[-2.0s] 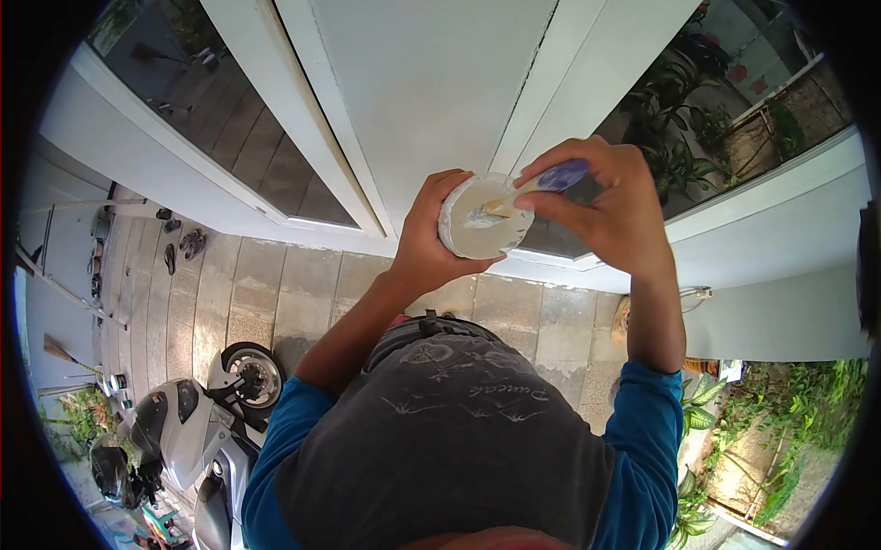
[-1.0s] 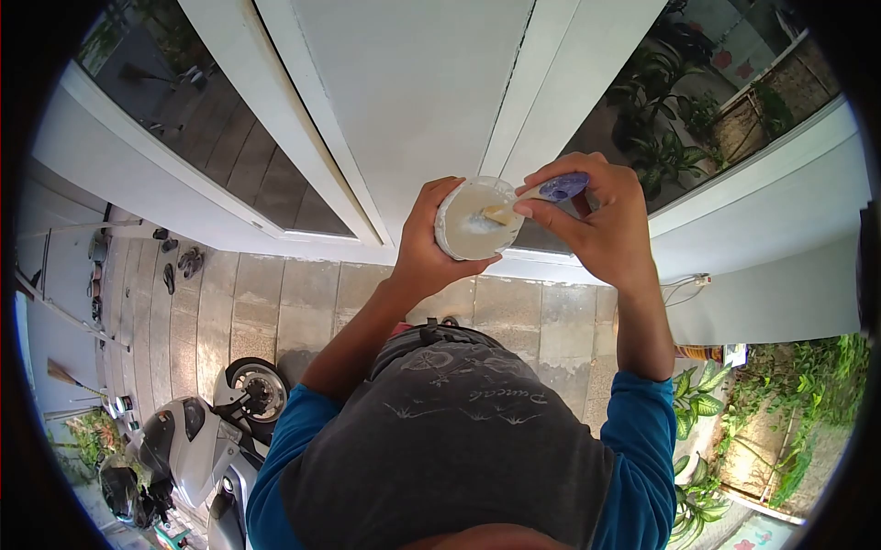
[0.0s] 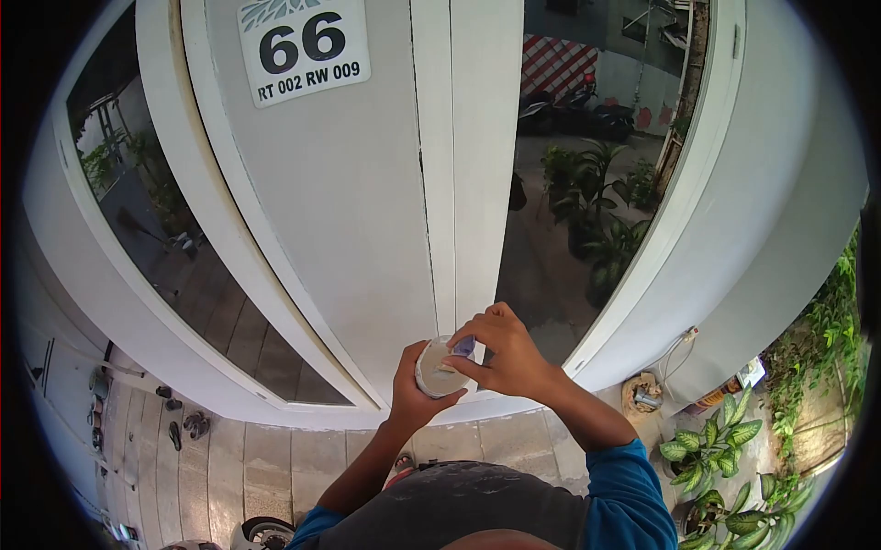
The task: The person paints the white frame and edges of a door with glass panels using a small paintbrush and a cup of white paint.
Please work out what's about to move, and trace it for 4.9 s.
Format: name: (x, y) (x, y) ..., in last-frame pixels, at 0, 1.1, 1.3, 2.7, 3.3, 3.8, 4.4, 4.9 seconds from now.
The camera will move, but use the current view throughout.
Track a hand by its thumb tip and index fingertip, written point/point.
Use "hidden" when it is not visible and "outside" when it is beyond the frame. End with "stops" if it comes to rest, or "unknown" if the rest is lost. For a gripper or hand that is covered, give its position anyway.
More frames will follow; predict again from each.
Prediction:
plastic cup of white paint: hidden (453, 350) (453, 348) (446, 356) (440, 353) (437, 355) (435, 358) (443, 358)
small paintbrush with purple-tipped handle: (454, 355) (506, 305) (524, 245) (529, 12) hidden hidden (538, 69) (523, 147)
right hand: (447, 365)/(455, 348) (528, 283)/(522, 287) (550, 232)/(539, 238) (533, 29)/(533, 12) outside outside (543, 78)/(540, 60) (535, 173)/(533, 167)

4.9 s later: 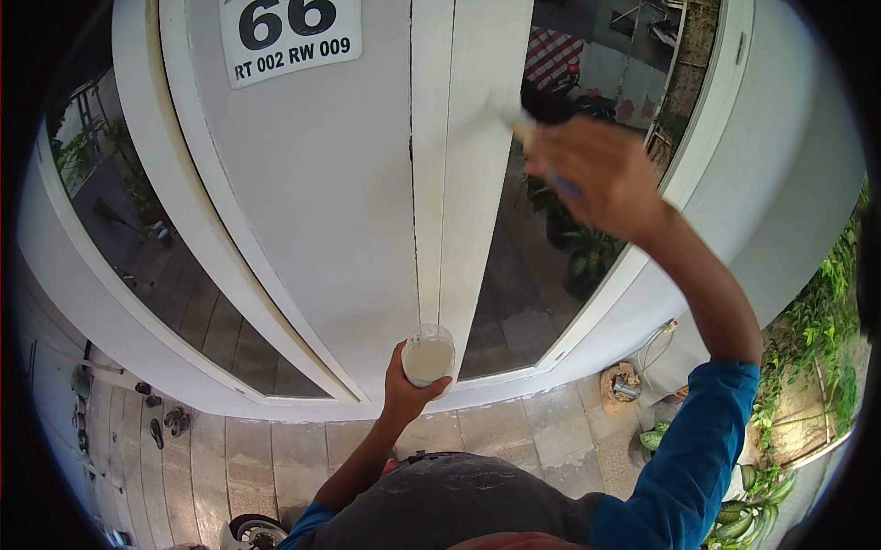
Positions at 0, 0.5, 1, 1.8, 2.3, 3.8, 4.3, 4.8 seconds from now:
plastic cup of white paint: (428, 355) (429, 356) (430, 356) (436, 359) (432, 362) (425, 364) (456, 377) (447, 378)
small paintbrush with purple-tipped handle: (529, 139) (525, 121) (521, 103) (544, 54) (522, 168) (502, 253) (491, 359) (453, 371)
left hand: (448, 381)/(419, 341) (450, 379)/(423, 343) (452, 380)/(424, 344) (456, 382)/(429, 346) (454, 386)/(428, 351) (448, 387)/(419, 347) (471, 402)/(444, 347) (471, 402)/(441, 346)
right hand: (540, 167)/(539, 161) outside (521, 107)/(519, 95) (552, 54)/(547, 41) (536, 194)/(531, 186) (511, 267)/(507, 255) (496, 368)/(495, 354) (458, 379)/(454, 366)

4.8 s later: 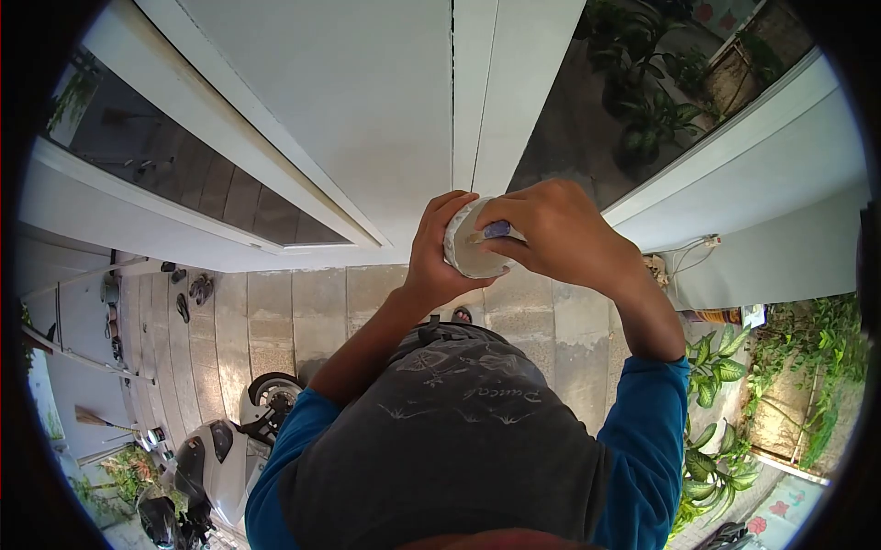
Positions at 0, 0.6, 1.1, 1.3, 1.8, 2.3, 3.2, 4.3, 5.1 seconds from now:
plastic cup of white paint: (476, 239) (473, 229) (474, 229) (474, 229) (475, 227) (468, 223) (470, 220) (451, 214) (460, 216)
small paintbrush with purple-tipped handle: (486, 234) (503, 227) (497, 228) (496, 225) (502, 222) (500, 213) (505, 220) outside hidden
right hand: (492, 247)/(488, 227) (497, 238)/(507, 220) (489, 238)/(498, 226) (488, 239)/(495, 225) (495, 228)/(506, 214) (491, 222)/(502, 207) (494, 224)/(503, 209) (696, 25)/(723, 18) unknown

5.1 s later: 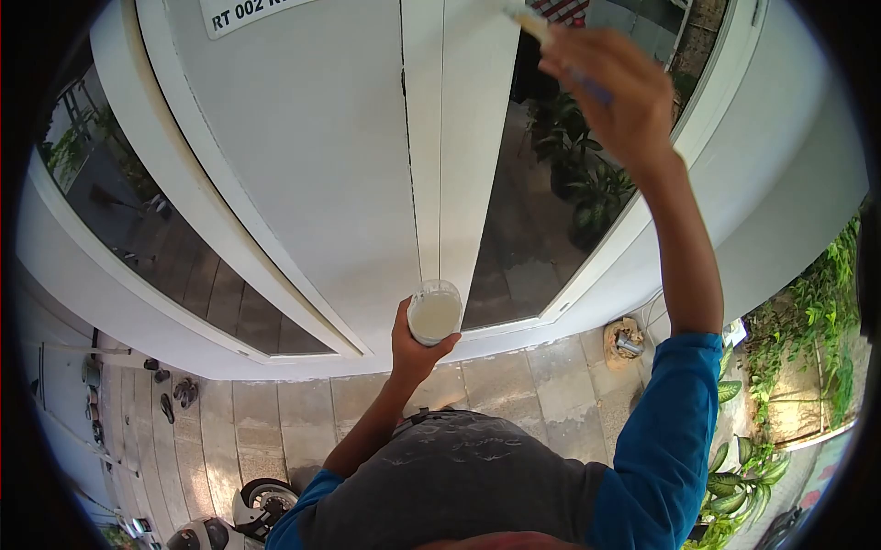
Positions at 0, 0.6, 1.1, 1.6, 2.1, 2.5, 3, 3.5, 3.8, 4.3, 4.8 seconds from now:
plastic cup of white paint: (434, 312) (427, 313) (422, 314) (422, 316) (428, 318) (425, 320) (423, 319) (414, 317) (410, 317) (415, 313) (423, 308)
small paintbrush with purple-tipped handle: (548, 39) (597, 16) (514, 155) (499, 227) (535, 83) (527, 123) (482, 242) (489, 136) (492, 150) (507, 186) (606, 13)
right hand: (561, 66)/(559, 51) (579, 38)/(578, 20) (521, 169)/(524, 158) (505, 251)/(499, 245) (547, 117)/(535, 98) (529, 129)/(530, 120) (489, 247)/(483, 238) (498, 177)/(484, 167) (491, 155)/(494, 143) (521, 220)/(508, 211) (579, 17)/outside

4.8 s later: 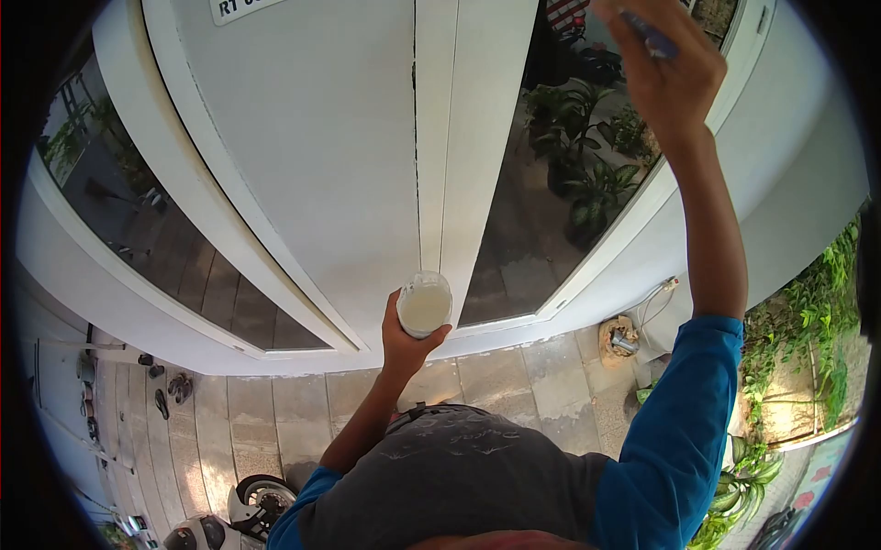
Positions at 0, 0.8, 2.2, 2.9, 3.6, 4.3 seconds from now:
small paintbrush with purple-tipped handle: (622, 16) (539, 97) (509, 159) (534, 162) (592, 98) (561, 139)
right hand: (596, 18)/(600, 1) (554, 137)/(544, 118) (526, 201)/(517, 190) (541, 186)/(538, 175) (594, 99)/(600, 90) (569, 141)/(572, 128)

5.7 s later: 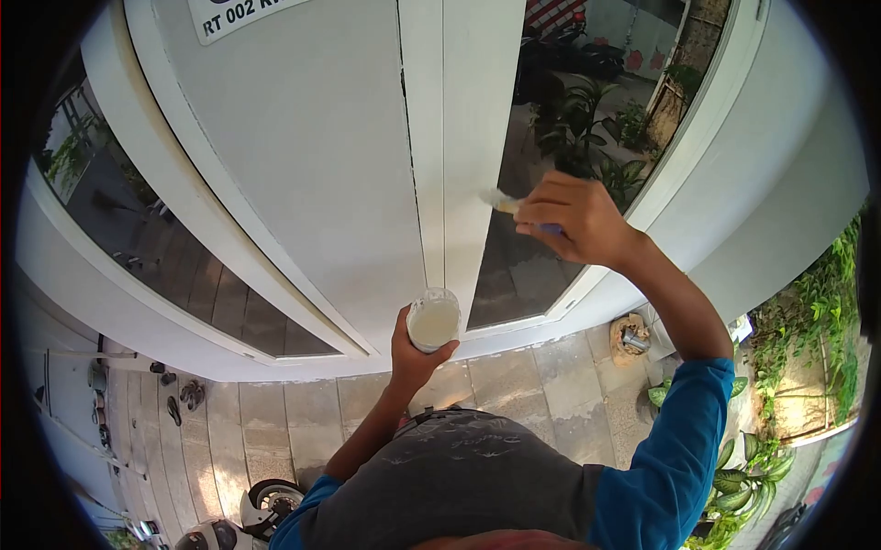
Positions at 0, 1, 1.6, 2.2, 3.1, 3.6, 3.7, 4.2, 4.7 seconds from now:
plastic cup of white paint: (434, 320) hidden (437, 321) (451, 329) (442, 327) stops
small paintbrush with purple-tipped handle: (519, 210) (573, 19) (528, 248) (460, 318) (461, 313) (462, 310) (465, 305) (473, 299) (466, 306)
right hand: (532, 216)/(528, 210) (579, 41)/(578, 22) (537, 258)/(541, 246) (464, 324)/(461, 311) (462, 314)/(468, 302) (456, 310)/(464, 297) (464, 305)/(469, 293) (476, 283)/(482, 280) (465, 305)/(470, 296)

